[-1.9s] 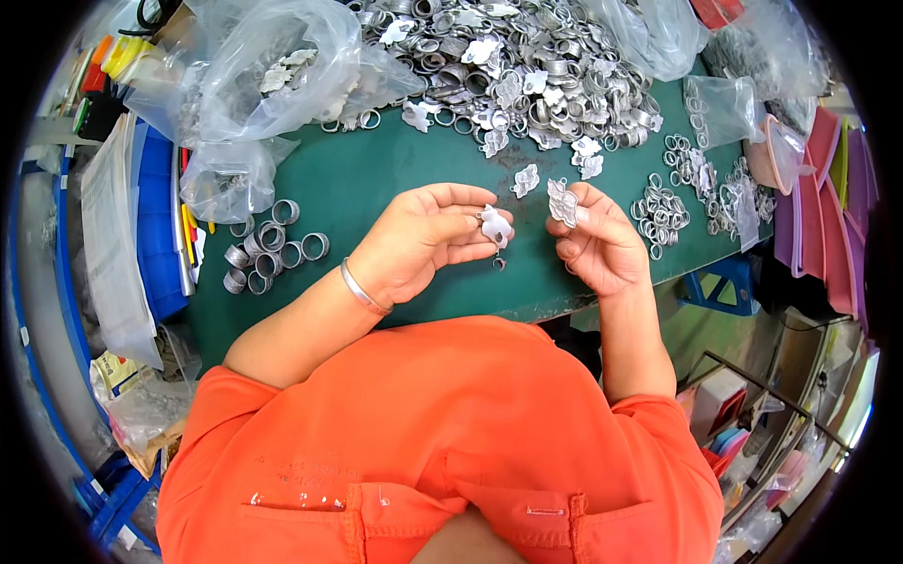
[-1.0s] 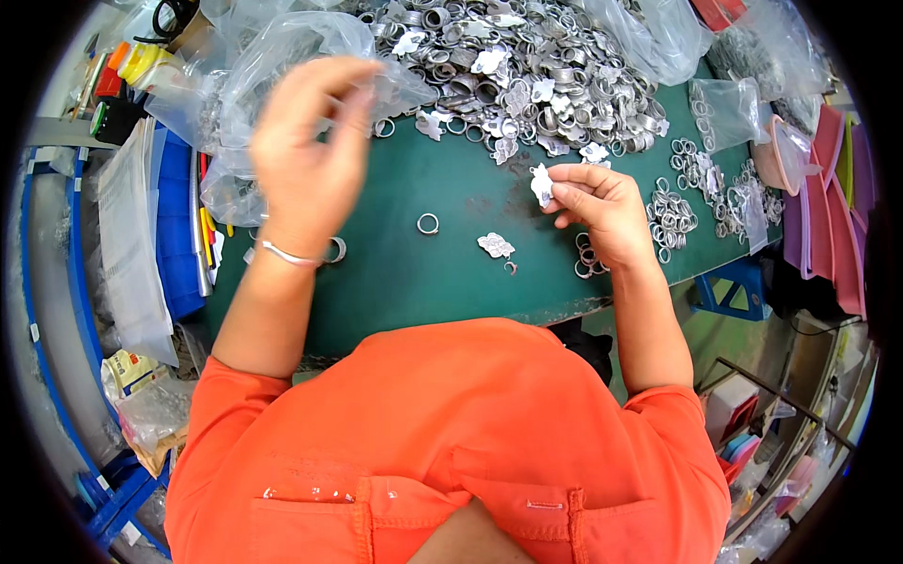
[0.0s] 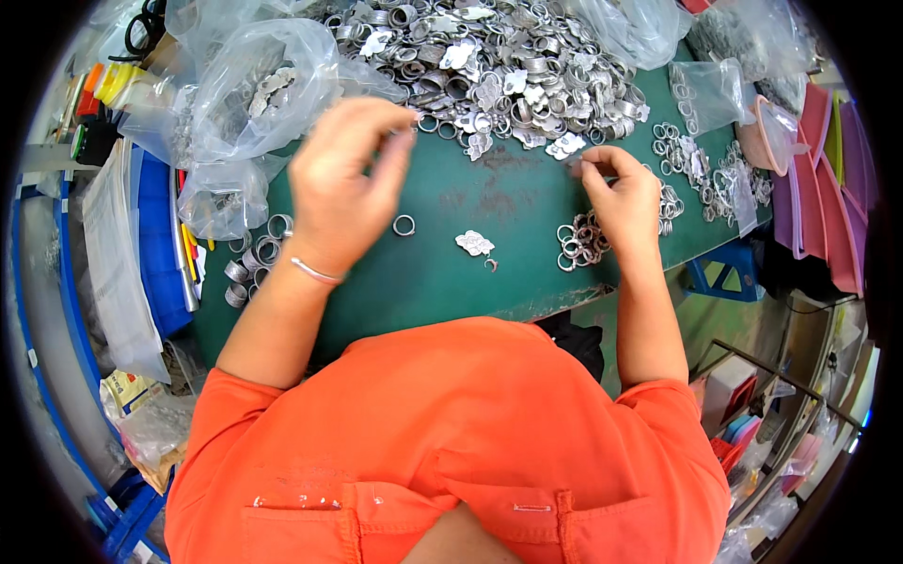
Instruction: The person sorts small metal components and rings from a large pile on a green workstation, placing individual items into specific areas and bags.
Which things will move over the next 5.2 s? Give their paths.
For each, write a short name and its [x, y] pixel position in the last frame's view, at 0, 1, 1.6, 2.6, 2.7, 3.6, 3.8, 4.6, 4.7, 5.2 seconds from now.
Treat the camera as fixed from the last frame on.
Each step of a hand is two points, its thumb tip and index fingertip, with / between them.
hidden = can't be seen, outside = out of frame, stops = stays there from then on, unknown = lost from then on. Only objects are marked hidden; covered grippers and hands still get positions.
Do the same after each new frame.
flat silver pendant: [566, 145] [546, 162] [537, 165] [545, 189] [542, 190] [483, 190] [488, 199] [474, 208] [471, 203] [450, 184]
flat silver pendant: [478, 144] [478, 144] [478, 144] [478, 187] [478, 191] hidden hidden hidden hidden hidden
flat silver pendant: [396, 125] [396, 125] [396, 125] [396, 125] [396, 125] [411, 142] [414, 145] [424, 171] [426, 175] [434, 199]
left hand: [400, 134]/[408, 118] [252, 82]/[235, 63] [411, 158]/[415, 127] [479, 167]/[484, 153] [481, 182]/[481, 165] [402, 149]/[410, 128] [403, 155]/[407, 135] [461, 200]/[465, 187] [457, 201]/[460, 184] [425, 188]/[424, 165]
right hand: [579, 166]/[588, 152] [565, 167]/[567, 153] [549, 181]/[551, 171] [559, 180]/[561, 163] [557, 179]/[561, 161] [493, 182]/[486, 171] [503, 188]/[494, 178] [492, 218]/[486, 204] [504, 208]/[498, 196] [495, 209]/[492, 195]

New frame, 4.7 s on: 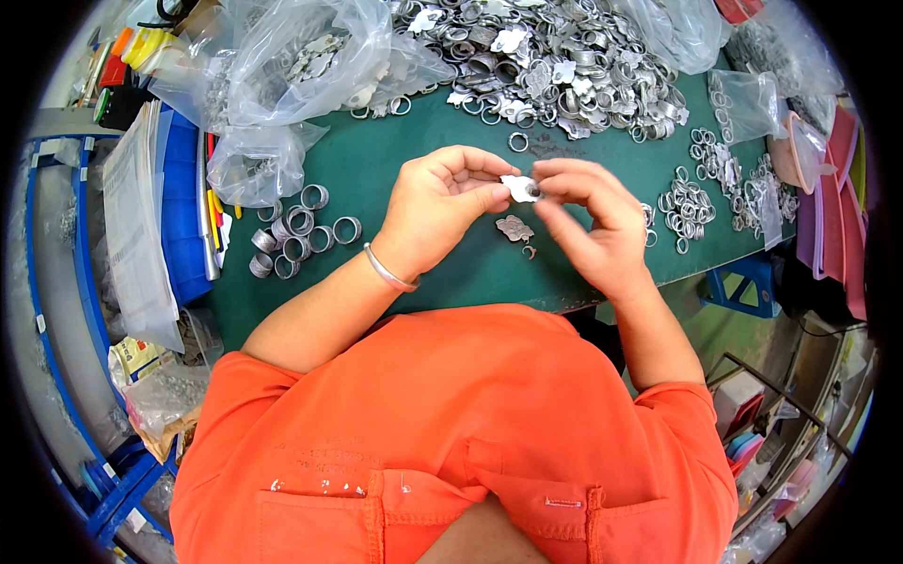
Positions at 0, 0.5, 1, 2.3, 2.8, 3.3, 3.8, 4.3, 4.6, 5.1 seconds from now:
clear plastic bag of metal pendants: [310, 59] [310, 59] [310, 59] [310, 59] [310, 59] [310, 59] [310, 59] [310, 59] [307, 33] outside
flat silver pendant: [514, 228] [514, 228] [514, 228] [539, 211] [723, 149] hidden hidden hidden hidden hidden
flat silver pendant: [521, 188] [506, 165] hidden hidden hidden hidden hidden hidden hidden hidden
flat silver pendant: [475, 155] [486, 179] [477, 162] hidden hidden hidden hidden hidden hidden hidden
thin silver ring: [446, 204] [446, 204] [446, 204] [446, 204] [446, 204] [454, 207] [727, 202] hidden hidden hidden
left hand: [505, 185]/[508, 168] [477, 167]/[478, 143] [414, 120]/[423, 108] [353, 84]/[355, 72] [410, 144]/[416, 138] [451, 218]/[447, 195] [477, 223]/[479, 205] [279, 45]/[222, 26] [264, 23]/[269, 13] outside
right hand: [551, 196]/[547, 184] [542, 197]/[540, 182] [501, 180]/[495, 158] [548, 210]/[547, 201] [733, 155]/[736, 151] [554, 203]/[550, 183] [720, 197]/[721, 188] [614, 123]/[613, 104] [361, 11]/[372, 23] [352, 70]/[359, 31]

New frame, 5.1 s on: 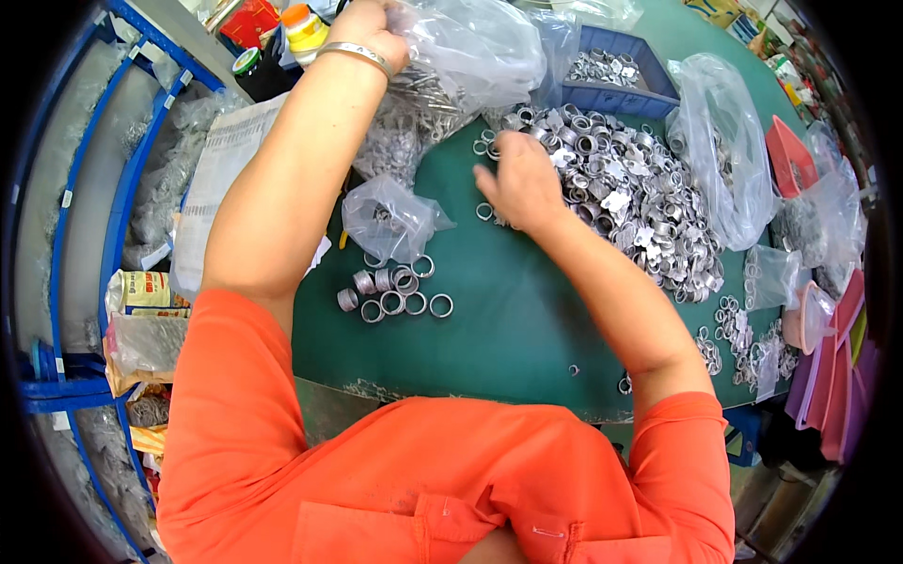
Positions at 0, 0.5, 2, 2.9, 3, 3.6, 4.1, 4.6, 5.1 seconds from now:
clear plastic bag of metal pendants: [466, 54] [466, 53] [484, 150] stops
wide silver ring: hidden hidden hidden [521, 253] [522, 255] [553, 273] [625, 237] hidden hidden
left hand: [372, 8]/[387, 2] [381, 12]/[395, 2] [437, 162]/[413, 131] [514, 261]/[529, 234] [519, 265]/[530, 236] [547, 293]/[542, 239] [541, 300]/[546, 249] [518, 257]/[520, 217] [561, 287]/[553, 240]
right hand: [482, 170]/[500, 139] [504, 221]/[504, 201] [677, 287]/[677, 277] [564, 299]/[567, 280] [565, 299]/[567, 279] [584, 285]/[577, 275] [629, 256]/[644, 240] [557, 250]/[560, 239] [587, 273]/[594, 249]

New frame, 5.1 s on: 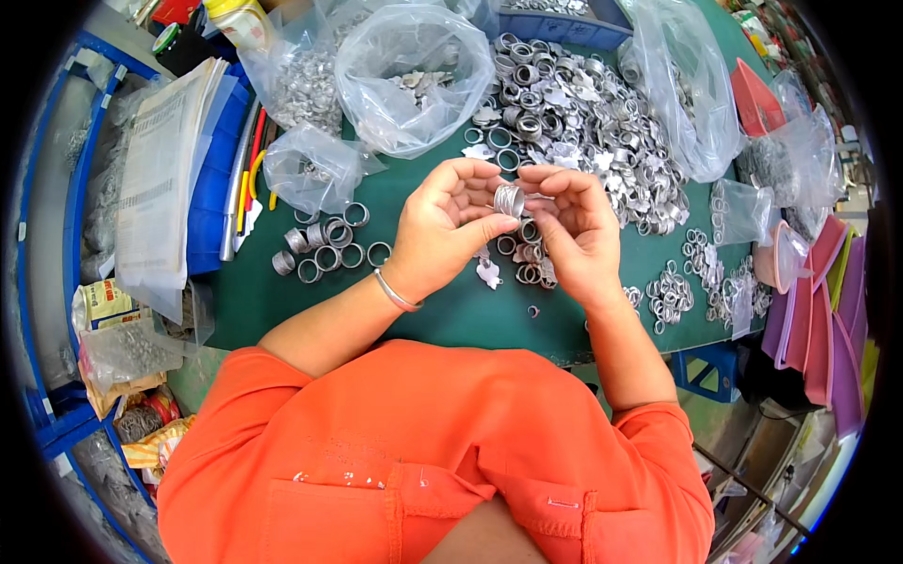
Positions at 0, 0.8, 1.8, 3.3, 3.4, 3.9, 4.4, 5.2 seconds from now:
wide silver ring: hidden hidden [511, 216] [558, 196] [558, 202] [561, 220] [565, 217] [543, 262]
left hand: [510, 221]/[496, 170] [496, 232]/[495, 186] [490, 222]/[497, 194] [543, 213]/[545, 174] [543, 218]/[545, 177] [540, 233]/[550, 199] [538, 227]/[547, 197] [523, 269]/[533, 219]
right hand: [538, 204]/[544, 177] [690, 120]/[698, 102] [520, 227]/[519, 202] [570, 213]/[579, 175] [580, 203]/[565, 182] [584, 197]/[555, 215] [560, 231]/[580, 203] [535, 278]/[571, 243]

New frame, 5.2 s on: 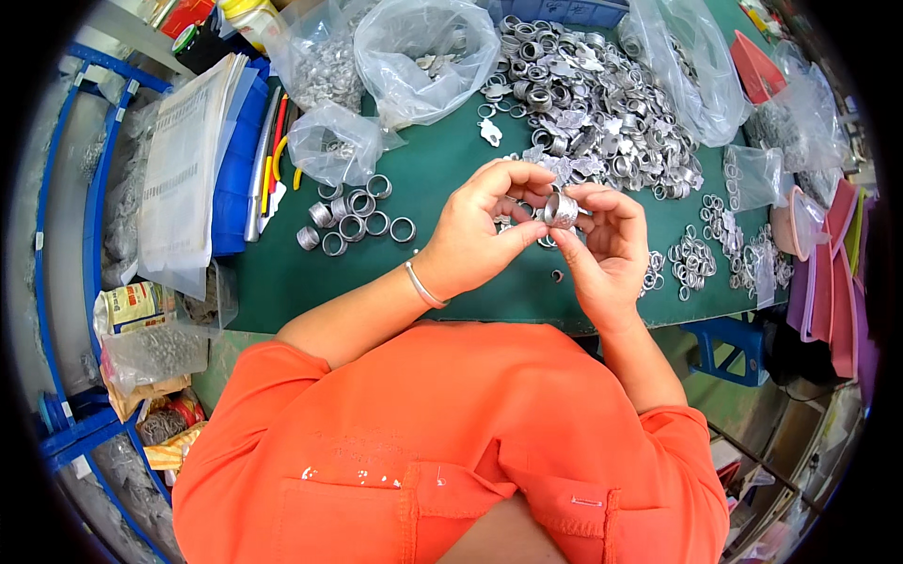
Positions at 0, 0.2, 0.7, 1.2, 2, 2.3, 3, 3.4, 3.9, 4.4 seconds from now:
wide silver ring: [560, 210] [554, 212] [506, 223] [299, 220] [304, 216] [304, 216] [304, 216] hidden hidden hidden
wide silver ring: hidden hidden hidden hidden [530, 203] [533, 204] [402, 179] [357, 210] hidden hidden
wide silver ring: hidden hidden hidden hidden hidden hidden hidden [546, 190] [557, 209] [541, 212]
left hand: [542, 226]/[548, 174] [536, 230]/[539, 186] [505, 237]/[510, 194] [293, 219]/[286, 201] [527, 225]/[521, 170] [525, 231]/[524, 181] [419, 195]/[408, 183] [362, 206]/[358, 198] [362, 192]/[355, 182] [535, 231]/[542, 193]
right hand: [555, 233]/[587, 195] [551, 236]/[590, 188] [535, 249]/[548, 220] [542, 209]/[541, 200] [544, 216]/[550, 189] [536, 227]/[566, 182] [593, 191]/[592, 182] [546, 205]/[555, 200] [564, 232]/[588, 168] [546, 231]/[552, 211]

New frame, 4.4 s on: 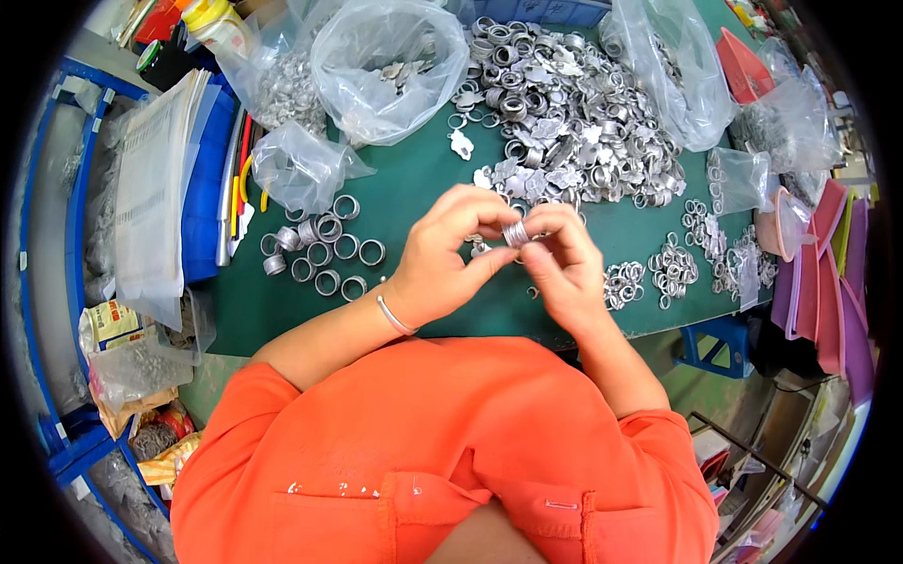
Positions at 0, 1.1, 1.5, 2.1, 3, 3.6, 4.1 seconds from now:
clear plastic bag of metal pendants: [389, 70] [389, 70] [389, 70] [389, 70] [353, 43] [346, 64] [346, 64]
wide silver ring: hidden hidden hidden hidden hidden [587, 131] [616, 131]
left hand: [508, 252]/[515, 213] [495, 193]/[494, 163] [485, 193]/[495, 183] [471, 178]/[495, 199] [315, 65]/[351, 63] [472, 81]/[481, 47] [476, 92]/[481, 86]
right hand: [520, 251]/[526, 231] [503, 209]/[507, 186] [530, 209]/[531, 195] [507, 213]/[504, 205] [509, 53]/[514, 52] [586, 125]/[580, 113] [637, 123]/[631, 111]

